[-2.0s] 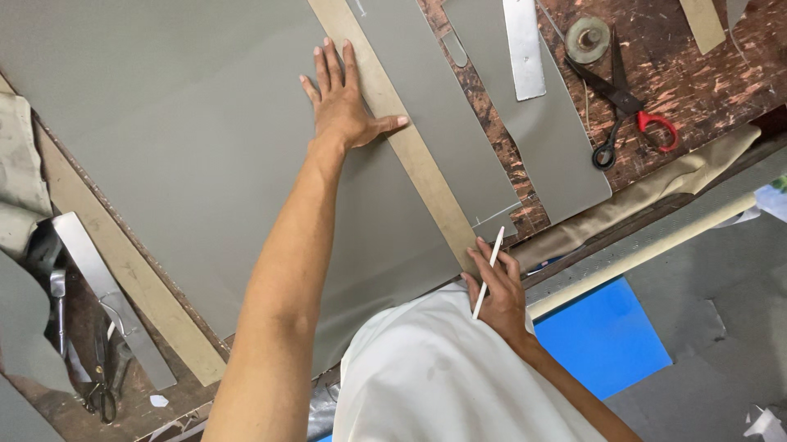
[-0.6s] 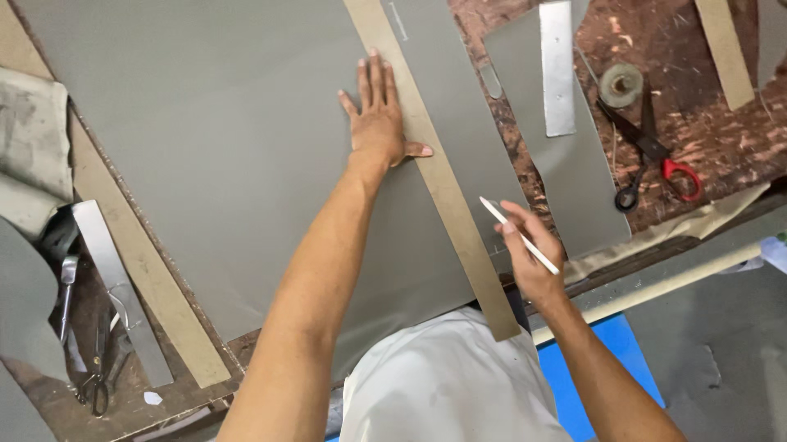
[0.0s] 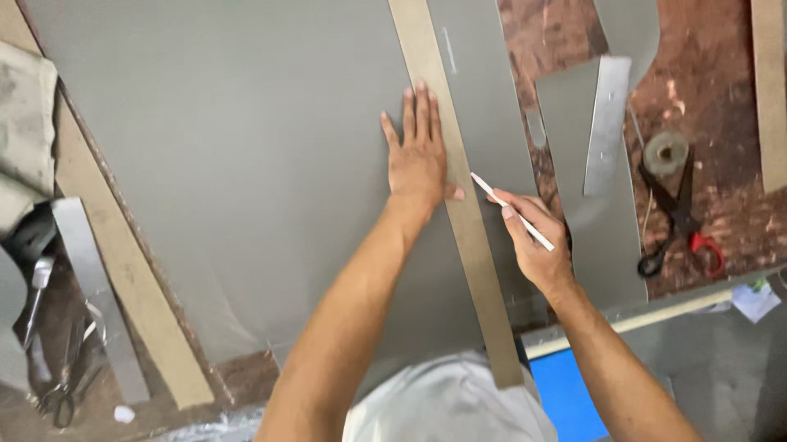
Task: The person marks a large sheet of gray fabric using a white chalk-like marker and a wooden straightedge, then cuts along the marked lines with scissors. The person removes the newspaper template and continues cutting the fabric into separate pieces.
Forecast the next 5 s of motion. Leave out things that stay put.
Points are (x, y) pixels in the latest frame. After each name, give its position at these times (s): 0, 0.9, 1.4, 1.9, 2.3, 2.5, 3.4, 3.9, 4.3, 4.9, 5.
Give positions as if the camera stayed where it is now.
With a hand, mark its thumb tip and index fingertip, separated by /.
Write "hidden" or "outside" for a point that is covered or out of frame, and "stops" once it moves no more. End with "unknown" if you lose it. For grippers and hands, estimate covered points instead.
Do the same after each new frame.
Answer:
long wooden straightedge: (433, 104) (431, 88) (509, 97) (758, 4) (738, 6) (732, 90) stops
white marking pencil: (513, 212) (576, 417) (660, 374) outside (722, 145) (698, 147) stops
red and black scissors: (680, 219) (680, 219) (680, 219) (680, 219) (680, 219) (680, 219) (691, 215) (692, 207) (712, 193) (651, 202) (652, 197)
large gray fabric sheet: (271, 141) (271, 141) (271, 141) (271, 141) (271, 141) (271, 141) (382, 198) (388, 201) (390, 202) (365, 195) (356, 197)
left hand: (458, 203)/(428, 94) (457, 203)/(428, 97) (476, 245)/(442, 204) (468, 286)/(443, 251) (525, 305)/(510, 289) (527, 329)/(518, 320) (529, 313)/(536, 303) (548, 323)/(554, 311) (554, 323)/(555, 311) (387, 378)/(383, 371) (383, 376)/(372, 373)
right hand: (501, 197)/(493, 179) (558, 402)/(552, 379) (647, 354)/(631, 357) outside (759, 200)/(727, 139) (721, 212)/(706, 173) (697, 283)/(704, 230) (714, 269)/(715, 219) (744, 255)/(729, 204) (704, 249)/(665, 223) (704, 245)/(664, 221)

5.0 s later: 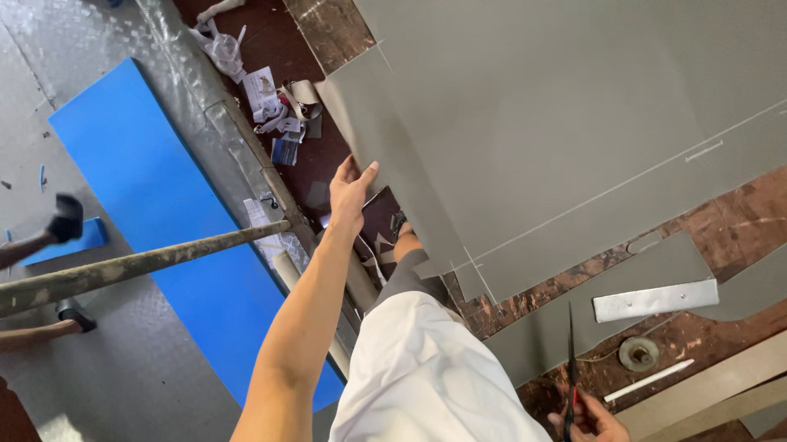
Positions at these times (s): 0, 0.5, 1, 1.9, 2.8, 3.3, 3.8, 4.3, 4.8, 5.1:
red and black scissors: (572, 371) (550, 357) (545, 364) (521, 344) (518, 348) (515, 341) (508, 329) (502, 316) (521, 310) (528, 299)
large gray fabric sheet: (553, 98) (586, 89) (588, 88) (530, 165) (516, 178) (518, 172) (522, 172) (529, 170) (470, 179) (453, 178)
left hand: (371, 165)/(362, 157) (385, 165)/(371, 132) (353, 198)/(326, 171) (486, 298)/(488, 312) (470, 290)/(470, 315) (470, 290)/(468, 315) (470, 291)/(468, 314) (470, 292)/(468, 316) (479, 288)/(471, 296) (478, 282)/(473, 259)
right hand: (555, 417)/(561, 382) (540, 403)/(544, 371) (535, 410)/(539, 378) (536, 404)/(536, 382) (517, 398)/(527, 384) (512, 389)/(521, 375) (505, 376)/(515, 361) (499, 367)/(509, 351) (520, 353)/(525, 337) (534, 344)/(537, 333)

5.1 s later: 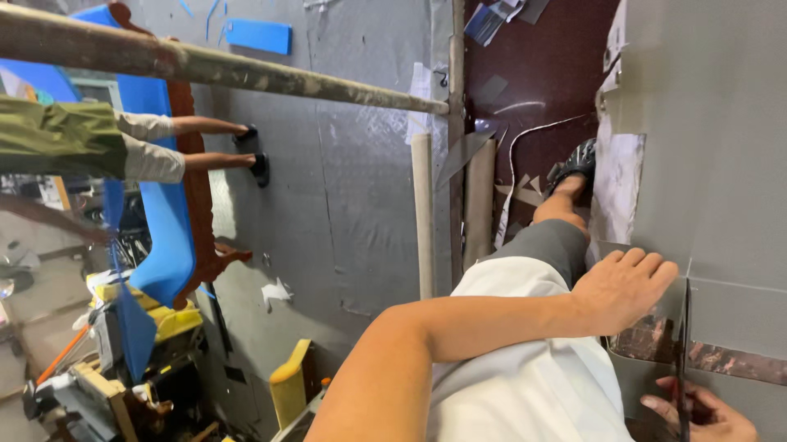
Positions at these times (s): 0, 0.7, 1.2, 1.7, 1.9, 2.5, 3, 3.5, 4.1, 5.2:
red and black scissors: (682, 350) (680, 346) (638, 382) (544, 306) (538, 284) (575, 272) (574, 272) (594, 274) (640, 282) (743, 300)
large gray fabric sheet: (713, 147) (759, 121) outside outside outside outside outside outside outside outside
left hand: (647, 305)/(666, 275) (648, 313)/(669, 274) (658, 264)/(669, 245) (692, 258)/(678, 243) (701, 262)/(678, 246) (702, 267)/(671, 245) (697, 265)/(676, 234) (697, 266)/(674, 243) (695, 263)/(673, 241) (684, 261)/(671, 234)
right hand: (649, 400)/(664, 391) (630, 376)/(644, 368) (585, 402)/(599, 391) (491, 309)/(504, 300) (487, 279)/(501, 275) (534, 242)/(539, 253) (533, 241)/(535, 254) (552, 242)/(554, 256) (592, 249)/(592, 262) (682, 263)/(674, 277)

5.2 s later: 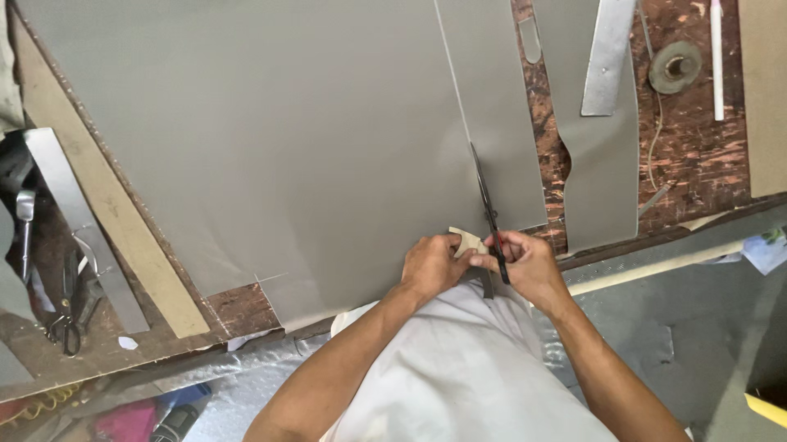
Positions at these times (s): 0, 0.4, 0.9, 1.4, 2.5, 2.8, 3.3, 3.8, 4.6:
red and black scissors: (489, 212) (488, 206) (483, 188) (478, 166) (465, 114) (458, 89) (453, 71) (448, 50) outside
large gray fabric sheet: (283, 110) (275, 109) (273, 104) (275, 90) (270, 93) (273, 94) (273, 96) (267, 91) (261, 75)
right hand: (475, 261)/(487, 252) (472, 251)/(482, 240) (467, 233)/(478, 222) (460, 214)/(471, 203) (447, 161)/(458, 155) (441, 141)/(455, 135) (434, 120)/(449, 117) (428, 99)/(445, 97) (415, 46)/(434, 47)

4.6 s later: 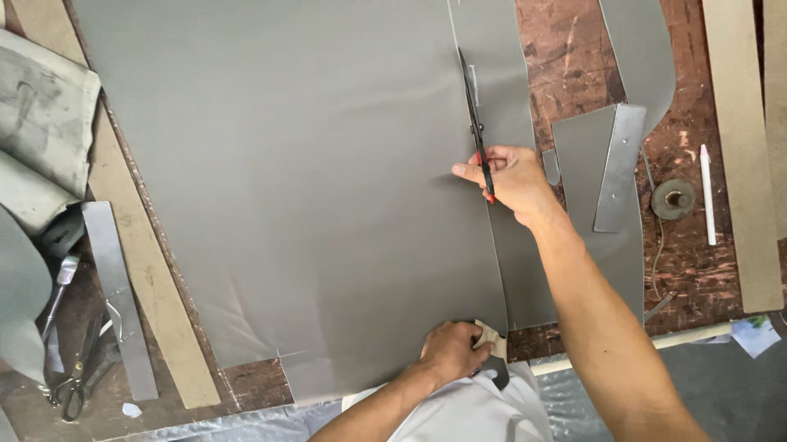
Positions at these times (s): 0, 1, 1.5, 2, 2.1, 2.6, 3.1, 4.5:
red and black scissors: (476, 129) (465, 73) (461, 55) (463, 55) (466, 57) (559, 60) (530, 36) outside
large gray fabric sheet: (307, 166) (304, 160) (305, 158) (312, 166) (310, 165) (336, 162) stops
left hand: (491, 345)/(481, 353) (491, 346)/(481, 353) (491, 348)/(483, 354) (494, 348)/(483, 349) (498, 344)/(483, 342) (535, 93)/(502, 51) (512, 92)/(500, 54) (512, 92)/(507, 51)
right hand: (457, 170)/(471, 170) (444, 116)/(461, 120) (441, 99)/(459, 105) (442, 97)/(458, 103) (452, 99)/(466, 107) (548, 106)/(554, 109) (512, 85)/(518, 88) outside

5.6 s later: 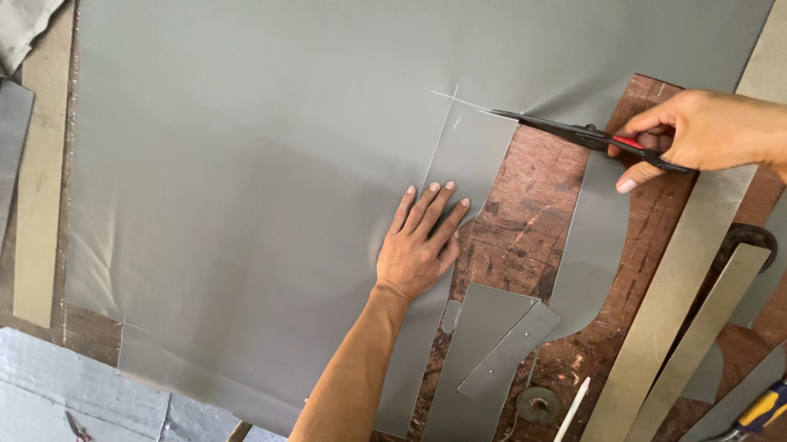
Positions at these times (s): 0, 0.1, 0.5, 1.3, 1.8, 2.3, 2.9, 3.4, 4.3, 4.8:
red and black scissors: (588, 134) (588, 134) (588, 134) (565, 130) (546, 124) (546, 125) (584, 374) outside outside outside
gray fabric strip with beige backing: hidden hidden hidden hidden hidden (444, 262) (424, 293) (419, 389) (286, 284) (304, 333)
right hand: (618, 194)/(628, 161) (620, 194)/(628, 160) (613, 194)/(627, 163) (592, 190)/(601, 155) (575, 185)/(585, 150) (571, 185)/(579, 151) (567, 430)/(564, 399) outside outside outside

